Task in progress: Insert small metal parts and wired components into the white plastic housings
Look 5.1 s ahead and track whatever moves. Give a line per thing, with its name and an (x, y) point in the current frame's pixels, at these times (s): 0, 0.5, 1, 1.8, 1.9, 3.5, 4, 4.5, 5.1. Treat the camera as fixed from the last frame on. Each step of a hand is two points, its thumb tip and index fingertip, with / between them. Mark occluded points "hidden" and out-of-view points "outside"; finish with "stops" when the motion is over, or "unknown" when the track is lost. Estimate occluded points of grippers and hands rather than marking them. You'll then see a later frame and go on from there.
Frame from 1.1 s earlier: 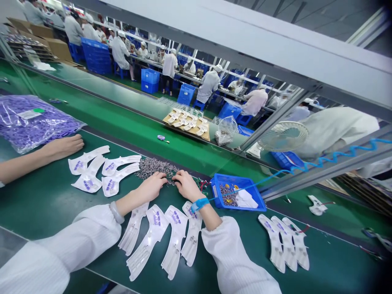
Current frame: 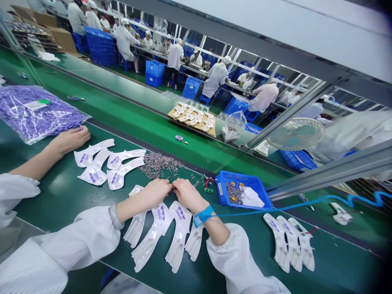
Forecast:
white plastic housing: (181, 229) (181, 229) (181, 229) (181, 229) (181, 229) (255, 247) (280, 244) (277, 240) (277, 240)
white plastic housing: (196, 233) (196, 233) (196, 233) (196, 233) (196, 233) (280, 244) (298, 242) (291, 244) (291, 244)
left hand: (165, 192)/(168, 194) (162, 184)/(165, 188) (162, 207)/(159, 203) (164, 266)/(178, 274) (162, 263)/(177, 272) unknown
right hand: (176, 188)/(173, 192) (180, 189)/(174, 190) (180, 188)/(177, 189) (178, 242)/(179, 246) (176, 241)/(178, 246) (246, 259)/(244, 243) (279, 253)/(273, 241) (189, 188)/(184, 182) (185, 179)/(178, 177)

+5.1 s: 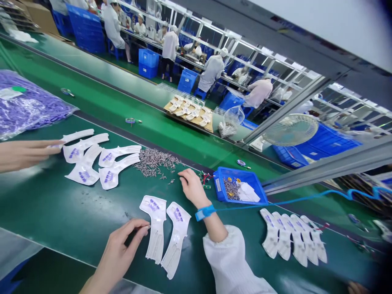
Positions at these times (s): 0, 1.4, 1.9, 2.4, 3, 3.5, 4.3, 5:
left hand: (146, 229)/(148, 228) (146, 233)/(146, 230) (153, 233)/(154, 233) (162, 231)/(162, 237) (164, 229)/(165, 237) (165, 237)/(167, 239) (167, 268)/(180, 272) (166, 174)/(175, 169)
right hand: (183, 176)/(176, 174) (196, 191)/(196, 191) (204, 202)/(202, 204) (196, 209)/(194, 215) (191, 211)/(189, 216) (189, 232)/(190, 237) (181, 246)/(184, 246) (185, 179)/(177, 177)

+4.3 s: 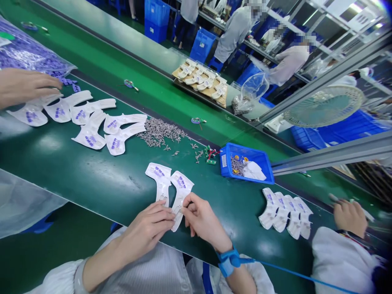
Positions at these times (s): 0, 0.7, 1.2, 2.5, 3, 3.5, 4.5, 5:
left hand: (167, 225)/(179, 229) (170, 146)/(180, 141) (158, 148)/(167, 146) (156, 164)/(157, 165) (158, 203)/(161, 200) (174, 233)/(180, 242) (172, 229)/(178, 238) (175, 229)/(180, 237)
right hand: (181, 210)/(184, 210) (190, 153)/(181, 150) (181, 149)/(175, 143) (190, 161)/(190, 166) (203, 202)/(198, 202) (193, 220)/(194, 222) (180, 211)/(183, 217) (180, 211)/(183, 213)

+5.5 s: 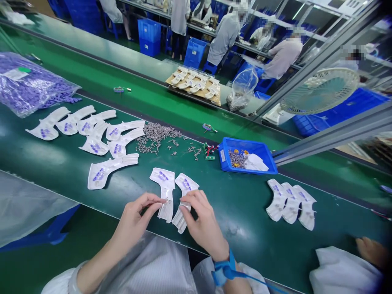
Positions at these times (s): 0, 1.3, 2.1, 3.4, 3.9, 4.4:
white plastic housing: (166, 189) (171, 186) (204, 203) (296, 195) (298, 180) (298, 180)
white plastic housing: (186, 191) (192, 187) (223, 192) (315, 195) (315, 176) (315, 176)
white plastic housing: (121, 128) (121, 128) (121, 128) (121, 128) (121, 128) (134, 123)
white plastic housing: (122, 143) (122, 143) (122, 143) hidden (127, 136) (117, 132)
left hand: (159, 202)/(162, 202) (169, 196)/(169, 197) (191, 216)/(197, 216) (179, 205)/(183, 197) (127, 135)/(127, 126) (126, 131)/(134, 121)
right hand: (183, 204)/(181, 204) (171, 206)/(173, 205) (203, 219)/(201, 203) (298, 205)/(293, 197) (180, 181)/(175, 178) (130, 169)/(130, 164)

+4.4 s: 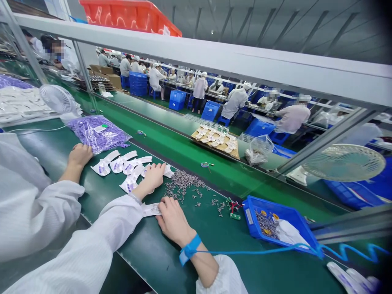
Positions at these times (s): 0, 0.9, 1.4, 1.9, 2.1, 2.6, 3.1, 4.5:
white plastic housing: (149, 210) (236, 266) (221, 248) (222, 246) (231, 267) stops
white plastic housing: (165, 170) (214, 280) (201, 260) (201, 260) (202, 241) (210, 242) hidden (209, 261)
white plastic housing: (150, 175) (176, 265) (177, 254) (177, 254) (177, 249) (189, 240) hidden (187, 233)
white plastic housing: (135, 163) (135, 163) (135, 163) (140, 172) (143, 190) (171, 251) (167, 249) (169, 236)
white plastic housing: (131, 180) (131, 180) (131, 180) (121, 196) (109, 213) (146, 224) (143, 254) (156, 237)
left hand: (158, 176)/(165, 167) (182, 288)/outside (161, 185)/(166, 175) (143, 179)/(147, 173) (137, 203)/(146, 197) (159, 235)/(168, 229) (153, 287)/(167, 265) (186, 223)/(187, 226)
right hand: (158, 215)/(159, 211) outside (213, 279)/(219, 277) (212, 277)/(212, 268) (183, 278)/(178, 255) (190, 266)/(187, 245) unknown

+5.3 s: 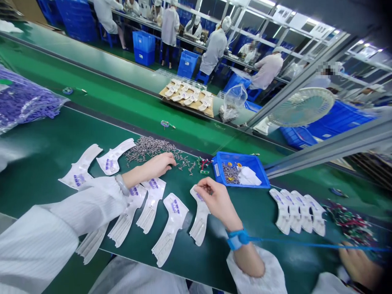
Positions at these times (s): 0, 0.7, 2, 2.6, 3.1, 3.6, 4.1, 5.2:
left hand: (170, 165)/(174, 167) (183, 182)/(185, 184) (162, 245)/(173, 258) (166, 234)/(171, 239) (159, 231)/(165, 231) (164, 226)/(168, 231) (172, 222)/(174, 230) (173, 220)/(179, 227)
right hand: (195, 185)/(198, 190) (205, 222)/(207, 229) (195, 228)/(197, 234) (177, 164)/(173, 165) (177, 164)/(172, 164) (174, 166)/(170, 167) (216, 208)/(207, 205) (182, 227)/(181, 233)

